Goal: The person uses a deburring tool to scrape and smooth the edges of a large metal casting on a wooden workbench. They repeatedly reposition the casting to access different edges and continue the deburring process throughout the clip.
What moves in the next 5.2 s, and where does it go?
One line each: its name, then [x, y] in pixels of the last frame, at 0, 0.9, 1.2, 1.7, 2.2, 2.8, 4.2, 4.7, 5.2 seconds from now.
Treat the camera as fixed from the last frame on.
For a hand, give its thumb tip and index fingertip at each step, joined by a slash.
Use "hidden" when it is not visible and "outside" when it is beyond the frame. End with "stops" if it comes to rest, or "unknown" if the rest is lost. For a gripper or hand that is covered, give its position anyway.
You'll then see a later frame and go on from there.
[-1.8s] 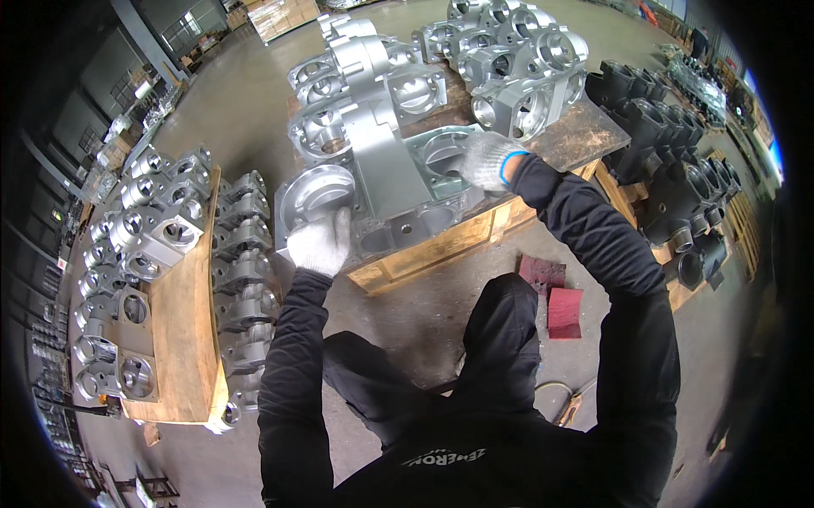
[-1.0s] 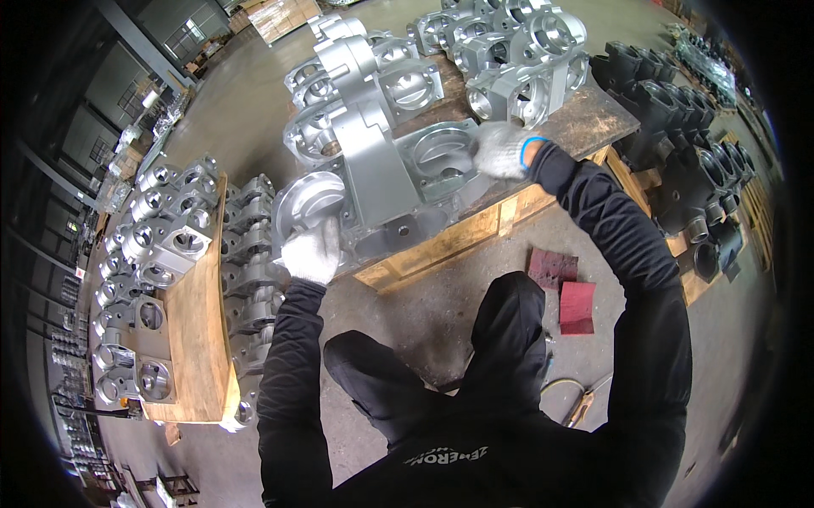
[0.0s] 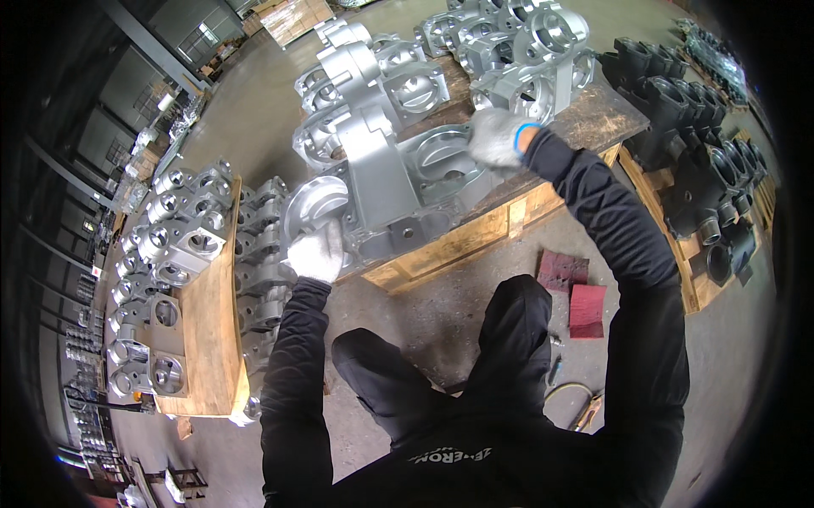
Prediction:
metal file with gray-green handle: hidden hidden [482, 135] [467, 139] [411, 129] [398, 186] [409, 146] [418, 126] [406, 112]
left hand: [334, 229]/[329, 235] [333, 226]/[328, 242] [334, 227]/[329, 239] [355, 174]/[350, 168] [412, 131]/[406, 141] [464, 158]/[458, 159] [466, 162]/[462, 160] [439, 176]/[444, 175] [464, 108]/[464, 100]
right hand: [483, 158]/[488, 151] [467, 171]/[471, 165] [499, 163]/[482, 153] [486, 160]/[480, 152] [479, 117]/[481, 116] [480, 130]/[479, 135] [484, 131]/[483, 134] [487, 130]/[487, 135] [484, 124]/[489, 122]

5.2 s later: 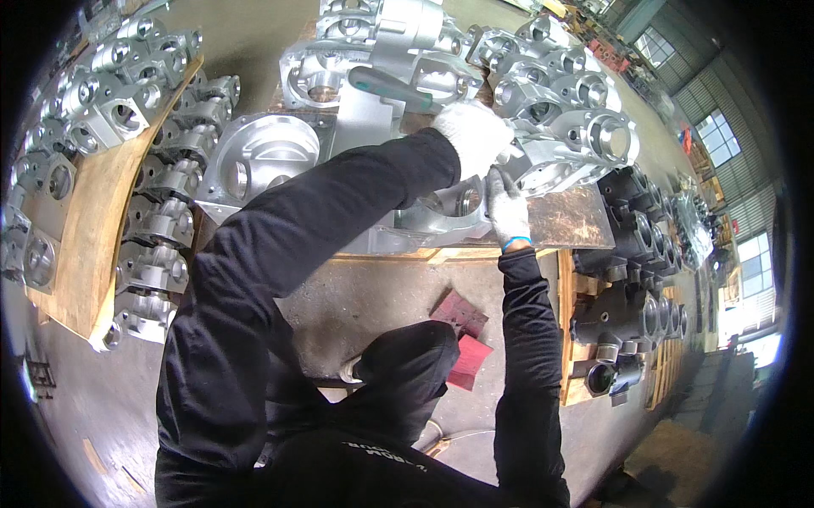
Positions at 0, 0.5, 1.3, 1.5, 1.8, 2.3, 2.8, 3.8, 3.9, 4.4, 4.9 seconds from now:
large silver metal casting: [354, 146] [354, 146] [354, 146] [354, 146] [354, 146] [354, 146] [359, 181] [359, 182] [358, 186] [357, 179] [357, 175]
metal file with gray-green handle: [435, 108] [495, 136] [531, 168] [495, 141] [494, 155] [549, 170] [511, 350] [494, 203] [492, 195] [458, 197] [426, 218]
left hand: [496, 148]/[500, 138] [409, 129]/[408, 91] [323, 175]/[325, 147] [320, 177]/[322, 148] [324, 174]/[325, 145] [338, 167]/[332, 135] [279, 210]/[265, 187] [288, 190]/[275, 187] [288, 192]/[282, 182] [293, 188]/[277, 185] [299, 188]/[285, 182]
right hand: [495, 169]/[495, 166] [500, 150]/[502, 145] [489, 203]/[489, 193] [463, 190]/[463, 177] [457, 167]/[461, 162] [551, 182]/[553, 185] [514, 340]/[515, 345] [490, 229]/[492, 205] [489, 227]/[492, 203] [453, 235]/[457, 216] [420, 243]/[430, 217]

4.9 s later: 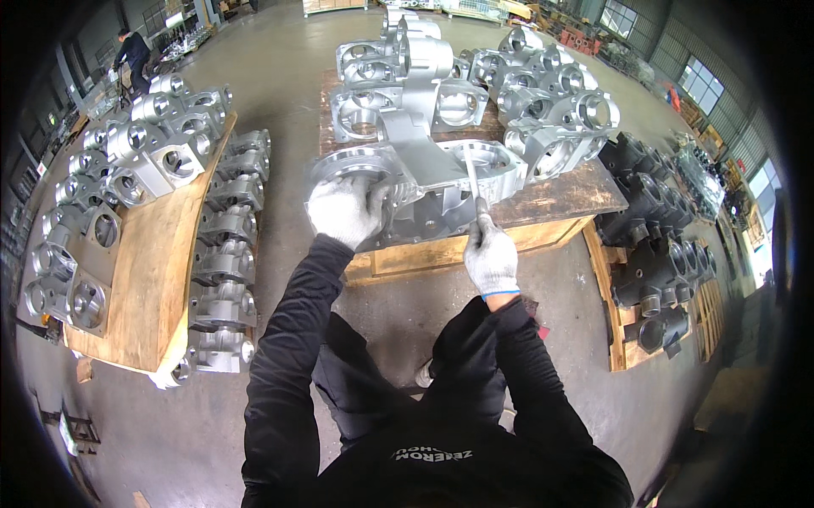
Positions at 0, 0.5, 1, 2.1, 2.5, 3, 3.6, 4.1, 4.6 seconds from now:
metal file with gray-green handle: [478, 201] [470, 201] [424, 188] [421, 275] [400, 265] [415, 242] [389, 328] [330, 275] [328, 270]
left hand: [383, 188]/[368, 187] [382, 187]/[373, 178] [377, 189]/[369, 186] [350, 194]/[343, 186] [353, 198]/[342, 188] [352, 192]/[345, 185] [357, 194]/[343, 191] [356, 194]/[349, 189] [356, 193]/[350, 187]
right hand: [479, 220]/[480, 200] [468, 218]/[467, 204] [426, 225]/[428, 199] [426, 304]/[423, 280] [406, 299]/[405, 275] [420, 269]/[421, 244] [398, 337]/[392, 324] [328, 261]/[316, 266] [335, 251]/[323, 263]

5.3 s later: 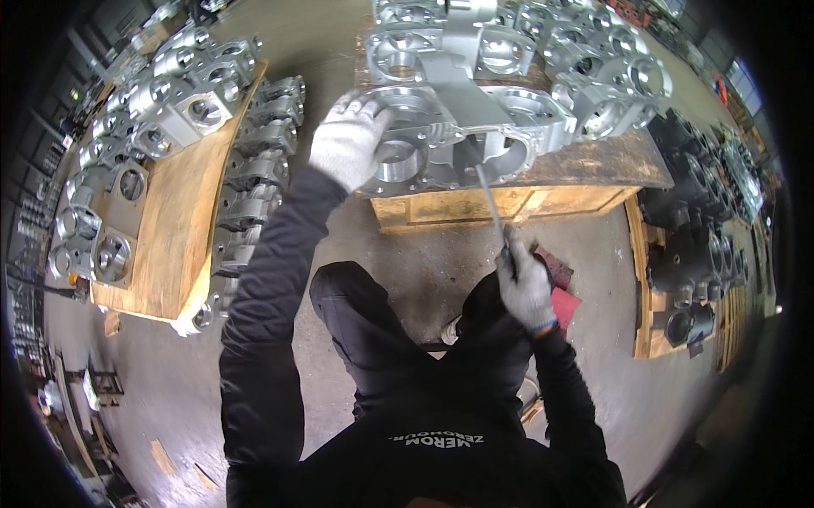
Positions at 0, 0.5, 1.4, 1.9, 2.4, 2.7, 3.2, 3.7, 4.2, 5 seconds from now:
metal file with gray-green handle: [501, 236] [495, 196] [468, 190] [472, 191] [459, 167] [453, 164] [439, 129] [480, 155] [517, 182] [519, 219]
left hand: [399, 148]/[391, 118] [490, 187]/[497, 210] [463, 186]/[467, 198] [466, 187]/[464, 188] [403, 118]/[394, 115] [396, 107]/[371, 119] [391, 98]/[367, 117] [401, 103]/[382, 123] [415, 129]/[398, 102] [349, 255]/[344, 218]
right hand: [499, 258]/[502, 238] [507, 220]/[503, 211] [486, 223]/[485, 223] [486, 219]/[487, 198] [461, 185]/[451, 176] [461, 186]/[452, 179] [447, 137]/[435, 138] [479, 161]/[480, 156] [515, 205]/[512, 194] [519, 235]/[523, 217]

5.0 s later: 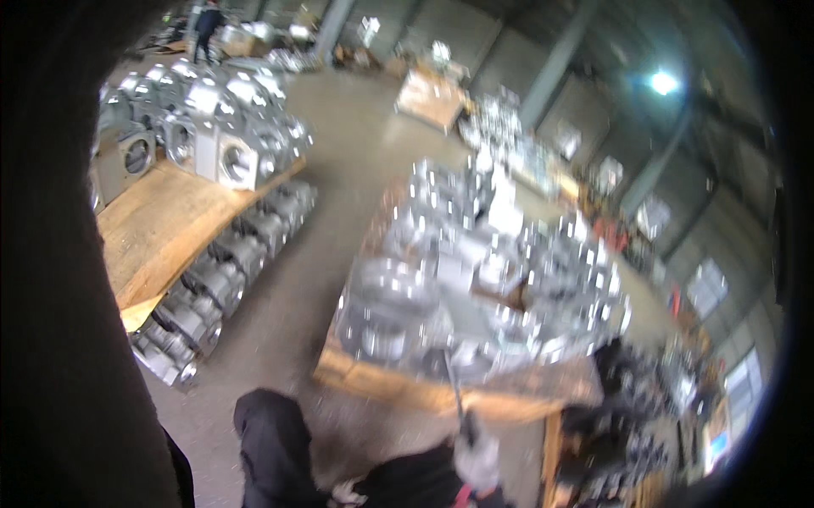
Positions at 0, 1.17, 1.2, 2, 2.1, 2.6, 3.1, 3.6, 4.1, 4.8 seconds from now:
metal file with gray-green handle: [463, 417] [506, 402] [509, 404] [486, 410] [480, 376] [468, 382] [458, 382] [462, 382] [465, 375] [475, 358]
left hand: [359, 417]/[353, 379] [454, 321]/[444, 307] [451, 321]/[441, 308] [454, 327]/[421, 316] [452, 327]/[419, 319] [454, 331]/[430, 307] [456, 329]/[420, 327] stops
right hand: [458, 430]/[467, 416] [510, 431]/[518, 418] [512, 431]/[520, 419] [481, 421]/[488, 406] [463, 409]/[480, 387] [447, 397]/[463, 381] [457, 376]/[467, 364] [456, 377]/[465, 366] [466, 372]/[486, 355] [457, 387]/[472, 371]

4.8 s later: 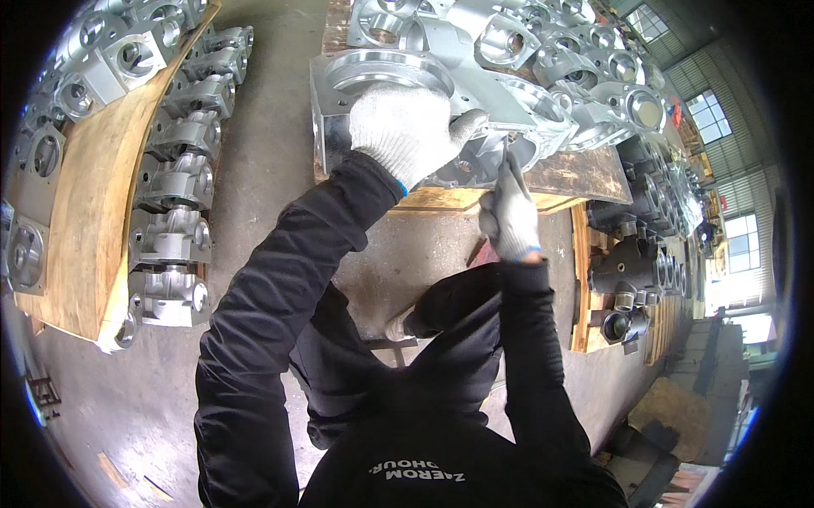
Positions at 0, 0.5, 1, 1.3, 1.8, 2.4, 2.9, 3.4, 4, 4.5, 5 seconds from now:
metal file with gray-green handle: [505, 152] [502, 158] [503, 155] [507, 152] [503, 164] [509, 160] [508, 149] [522, 190] [523, 171] [530, 193] [518, 182]
left hand: [482, 118]/[432, 125] [484, 119]/[433, 126] [484, 117]/[440, 122] [481, 119]/[441, 125] [483, 116]/[436, 127] [484, 113]/[432, 121] [477, 109]/[440, 111] [475, 106]/[441, 107] [481, 112]/[443, 118] [481, 113]/[439, 114] [473, 126]/[412, 117]
right hand: [492, 193]/[503, 168] [498, 174]/[500, 157] [496, 180]/[500, 162] [506, 168]/[503, 151] [502, 194]/[501, 172] [511, 176]/[505, 156] [515, 161]/[501, 160] [515, 200]/[514, 186] [517, 185]/[530, 160] [531, 191]/[527, 184] [521, 186]/[516, 190]

